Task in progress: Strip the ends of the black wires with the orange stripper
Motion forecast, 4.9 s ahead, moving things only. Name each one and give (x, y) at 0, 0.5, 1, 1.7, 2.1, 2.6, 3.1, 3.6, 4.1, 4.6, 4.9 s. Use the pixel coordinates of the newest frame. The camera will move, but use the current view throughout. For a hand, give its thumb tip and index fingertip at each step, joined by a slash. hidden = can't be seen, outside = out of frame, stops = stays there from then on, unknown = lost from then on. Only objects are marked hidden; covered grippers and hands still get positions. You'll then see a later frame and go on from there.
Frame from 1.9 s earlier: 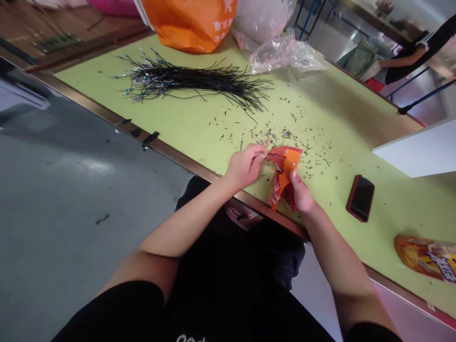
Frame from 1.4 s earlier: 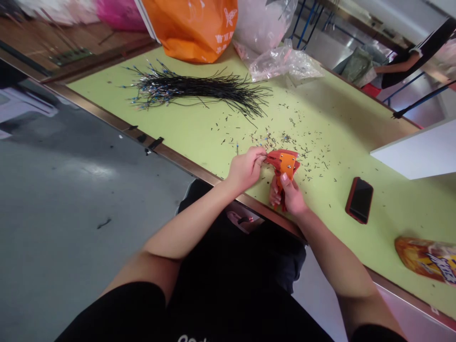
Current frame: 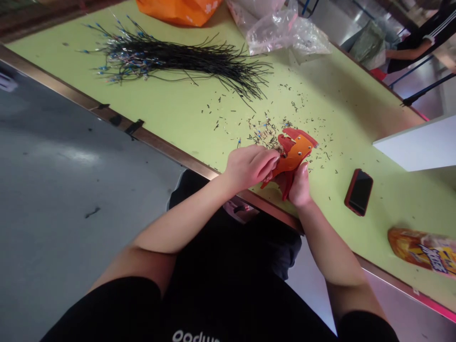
orange and red wire stripper: (293, 158) (294, 156) (293, 155) (289, 162) (293, 163) (292, 165) (294, 164) (292, 164) (289, 165) (372, 178) (324, 157)
short black wire: (279, 156) (282, 158) (280, 159) (271, 146) (270, 145) (270, 147) (274, 147) (270, 147) (264, 144) (233, 115) (265, 139)
left hand: (273, 158)/(276, 161) (277, 163)/(279, 162) (277, 163)/(279, 163) (268, 145)/(269, 147) (264, 147)/(267, 143) (266, 148)/(268, 148) (264, 148)/(272, 151) (267, 147)/(266, 146) (263, 143)/(265, 146) (232, 120)/(239, 122) (264, 139)/(264, 140)
right hand: (307, 161)/(271, 169) (305, 160)/(276, 173) (301, 161)/(279, 178) (306, 160)/(273, 181) (310, 163)/(276, 181) (308, 163)/(275, 184) (308, 162)/(278, 182) (302, 163)/(282, 185) (280, 171)/(281, 186) (364, 179)/(322, 181) (329, 162)/(299, 168)

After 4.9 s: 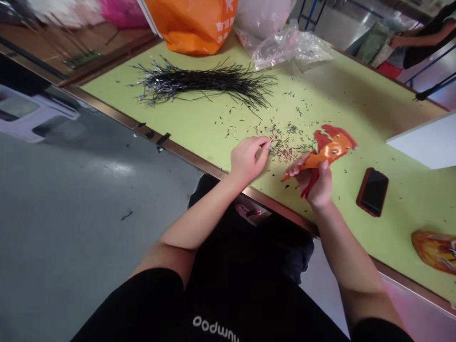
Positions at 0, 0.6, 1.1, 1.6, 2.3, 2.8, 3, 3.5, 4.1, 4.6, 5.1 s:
orange and red wire stripper: (324, 154) (298, 158) (301, 158) (301, 158) (303, 157) (296, 164) (296, 165) (293, 165) (356, 174) (299, 159) (296, 159)
short black wire: (270, 143) (284, 157) (285, 162) (286, 162) (270, 147) (275, 150) (274, 151) (271, 149) (234, 121) (280, 152) (284, 159)
left hand: (268, 142)/(270, 143) (279, 159)/(280, 160) (280, 164)/(282, 165) (282, 168)/(285, 167) (268, 148)/(270, 150) (271, 150)/(273, 153) (271, 150)/(272, 152) (271, 150)/(269, 150) (238, 126)/(245, 128) (276, 151)/(276, 153) (281, 160)/(280, 162)
right hand: (328, 158)/(302, 166) (313, 159)/(281, 168) (312, 161)/(286, 174) (309, 161)/(283, 175) (323, 152)/(290, 172) (313, 160)/(284, 185) (309, 159)/(286, 187) (300, 163)/(288, 186) (341, 174)/(314, 176) (313, 158)/(279, 171) (307, 160)/(276, 172)

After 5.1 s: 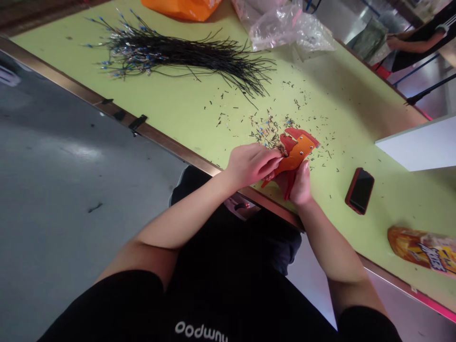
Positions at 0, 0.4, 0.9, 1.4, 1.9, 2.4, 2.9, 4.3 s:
short black wire: (281, 156) (282, 160) (282, 161) (274, 148) (271, 142) (271, 144) (269, 144) (280, 148)
left hand: (278, 157)/(277, 158) (280, 163)/(279, 162) (280, 166)/(279, 163) (272, 148)/(270, 153) (269, 144)/(269, 145) (267, 147)/(269, 145) (266, 146)/(265, 145) (274, 151)/(277, 148)
right hand: (307, 159)/(272, 169) (311, 158)/(274, 172) (309, 160)/(275, 180) (322, 151)/(286, 172) (311, 156)/(276, 182) (312, 159)/(276, 181) (301, 160)/(281, 184) (315, 156)/(282, 166)

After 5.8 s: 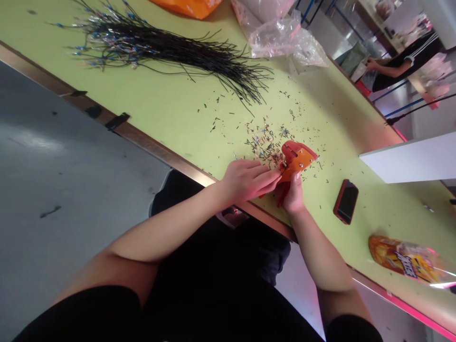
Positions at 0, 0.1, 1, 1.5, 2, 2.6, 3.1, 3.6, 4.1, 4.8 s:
orange and red wire stripper: (295, 166) (295, 166) (298, 169) (292, 178) (288, 177) (369, 201) (296, 172) (292, 171) stops
short black wire: (280, 172) (280, 172) (267, 154) (269, 156) (266, 154) (238, 126) (277, 162) (279, 169) (278, 173) (267, 152)
left hand: (277, 179)/(276, 177) (276, 179)/(277, 177) (265, 155)/(263, 162) (267, 157)/(264, 160) (265, 155)/(263, 158) (238, 127)/(241, 135) (272, 163)/(270, 163) (274, 171)/(271, 172) (276, 177)/(271, 176) (264, 154)/(261, 164)
right hand: (293, 168)/(271, 162) (291, 167)/(266, 164) (312, 169)/(281, 182) (308, 180)/(273, 195) (288, 181)/(276, 198) (353, 196)/(323, 195) (305, 175)/(275, 181) (304, 171)/(273, 181) (298, 173)/(275, 188) (306, 168)/(274, 182)

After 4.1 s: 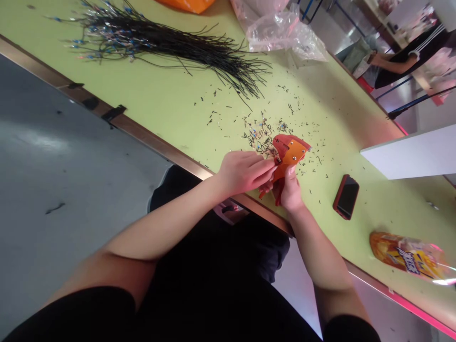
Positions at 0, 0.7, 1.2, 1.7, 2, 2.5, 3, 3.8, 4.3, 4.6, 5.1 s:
orange and red wire stripper: (288, 161) (288, 160) (284, 166) (284, 167) (284, 167) (282, 168) (284, 167) (335, 176) (290, 164) (289, 161) (290, 159)
short black wire: (275, 165) (263, 142) (264, 146) (266, 147) (266, 147) (263, 148) (263, 146) (236, 118) (274, 157) (275, 158) (276, 163)
left hand: (273, 169)/(268, 169) (259, 144)/(257, 156) (259, 146)/(259, 147) (261, 147)/(262, 149) (259, 148)/(264, 149) (256, 149)/(259, 148) (259, 146)/(259, 146) (238, 123)/(242, 130) (268, 158)/(268, 155) (270, 163)/(272, 160) (272, 168)/(272, 166)
right hand: (294, 163)/(271, 180) (302, 158)/(271, 174) (289, 168)/(264, 179) (286, 169)/(264, 182) (287, 170)/(264, 181) (284, 168)/(265, 185) (280, 168)/(269, 188) (326, 180)/(295, 184) (306, 167)/(267, 173) (304, 164)/(268, 170) (303, 163)/(264, 167)

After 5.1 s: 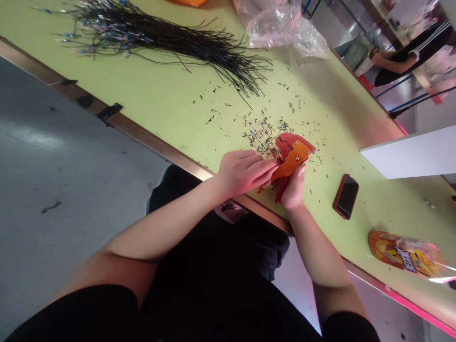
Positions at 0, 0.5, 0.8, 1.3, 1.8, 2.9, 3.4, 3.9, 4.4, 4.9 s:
orange and red wire stripper: (291, 160) (288, 159) (295, 159) (286, 169) (287, 170) (282, 170) (290, 170) (294, 170) (307, 162) (293, 162)
short black wire: (277, 163) (277, 163) (268, 149) (266, 147) (266, 149) (263, 148) (263, 148) (262, 145) (260, 143) (273, 163)
left hand: (274, 168)/(273, 167) (273, 168)/(271, 168) (264, 150)/(262, 158) (262, 148)/(261, 153) (260, 151)/(263, 151) (272, 157)/(269, 150) (267, 150)/(261, 159) (259, 141)/(256, 153) (263, 142)/(260, 154) (270, 164)/(262, 172)
right hand: (305, 164)/(264, 168) (306, 161)/(271, 182) (316, 156)/(276, 177) (308, 165)/(266, 186) (303, 167)/(269, 187) (292, 169)/(269, 190) (297, 172)/(277, 190) (293, 182)/(274, 193) (313, 168)/(284, 169) (304, 166)/(275, 162)

